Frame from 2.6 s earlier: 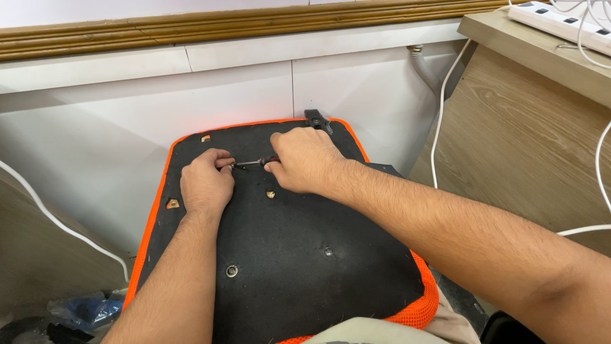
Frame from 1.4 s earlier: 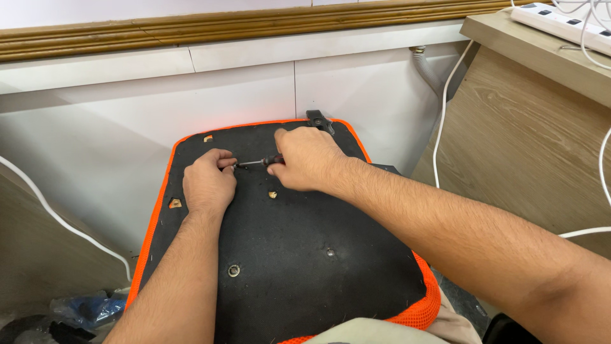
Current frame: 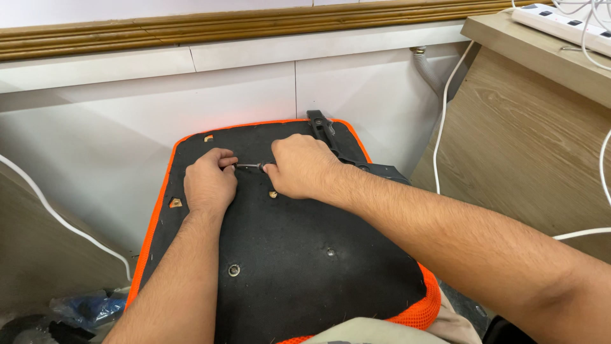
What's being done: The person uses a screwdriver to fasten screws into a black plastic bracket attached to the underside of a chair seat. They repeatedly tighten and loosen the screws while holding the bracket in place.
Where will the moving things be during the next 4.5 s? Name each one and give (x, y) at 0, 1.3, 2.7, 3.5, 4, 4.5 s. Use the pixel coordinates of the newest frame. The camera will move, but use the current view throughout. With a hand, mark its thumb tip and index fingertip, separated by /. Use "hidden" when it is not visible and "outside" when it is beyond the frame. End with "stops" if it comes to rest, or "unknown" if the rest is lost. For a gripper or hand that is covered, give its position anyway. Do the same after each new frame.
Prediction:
red and black screwdriver: (260, 166) (282, 173) (279, 172) (280, 169) (278, 167) (269, 148)
right hand: (268, 170)/(288, 168) (288, 183)/(300, 166) (291, 184)/(298, 170) (294, 179)/(295, 169) (291, 176)/(292, 163) (282, 156)/(273, 140)

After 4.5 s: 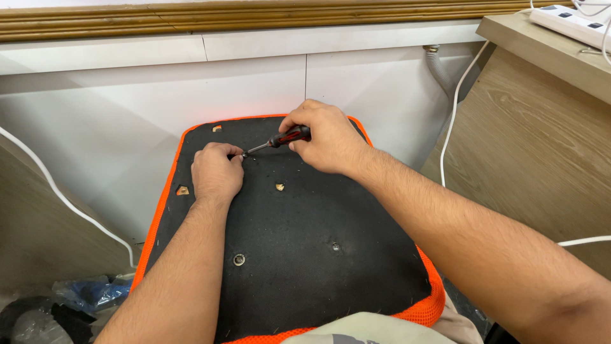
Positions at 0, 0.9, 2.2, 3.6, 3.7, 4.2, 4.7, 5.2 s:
red and black screwdriver: (280, 140) (276, 134) (271, 136) (270, 138) (270, 138) (292, 154) (294, 159) (291, 161)
right hand: (292, 148)/(284, 132) (275, 130)/(277, 104) (278, 129)/(297, 116) (279, 134)/(299, 123) (273, 132)/(286, 113) (307, 145)/(311, 146) (308, 160)/(318, 151) (305, 161)/(317, 147)

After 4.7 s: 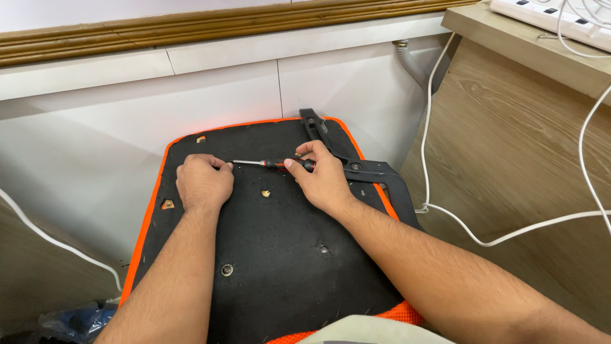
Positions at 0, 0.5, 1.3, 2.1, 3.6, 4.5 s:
red and black screwdriver: (275, 163) (272, 165) (236, 165) (298, 126) (324, 137) (328, 140)
small metal screw: (231, 164) (229, 165) hidden (307, 173) hidden hidden
left hand: (229, 168)/(228, 173) (228, 168)/(226, 173) (287, 154)/(288, 154) (302, 175)/(305, 172) (307, 171)/(303, 162) (268, 164)/(269, 157)
right hand: (288, 163)/(298, 154) (285, 165)/(297, 150) (284, 170)/(290, 163) (316, 128)/(325, 131) (339, 135)/(352, 127) (329, 137)/(351, 110)

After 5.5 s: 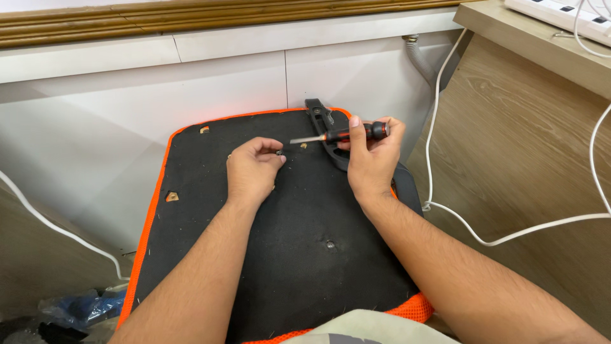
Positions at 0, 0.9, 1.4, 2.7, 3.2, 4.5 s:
red and black screwdriver: (339, 135) (357, 137) (356, 135) (316, 113) (318, 112) (326, 113)
small metal screw: (280, 152) (306, 143) stops
left hand: (280, 160)/(280, 151) (303, 140)/(298, 137) (295, 142)/(296, 136) (297, 158)/(289, 129) stops
right hand: (356, 119)/(372, 121) (373, 122)/(384, 128) (371, 122)/(386, 124) (315, 104)/(326, 90) (318, 95)/(333, 89) (328, 101)/(331, 77)

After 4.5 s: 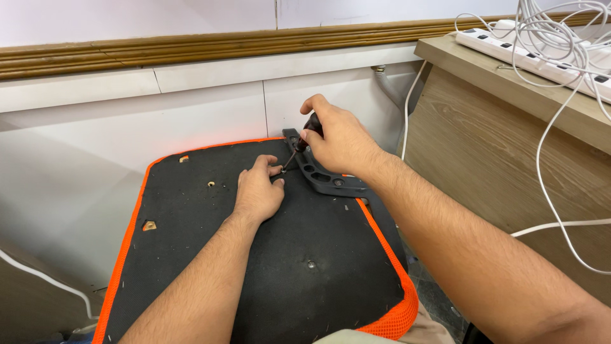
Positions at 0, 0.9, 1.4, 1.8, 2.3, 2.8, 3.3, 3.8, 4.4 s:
right hand: (304, 132)/(307, 111) (311, 130)/(322, 121) (309, 135)/(322, 121) (309, 133)/(322, 117) (313, 136)/(320, 117) (309, 134)/(320, 124) (308, 134)/(322, 130) (304, 133)/(310, 112) (304, 132)/(325, 130)

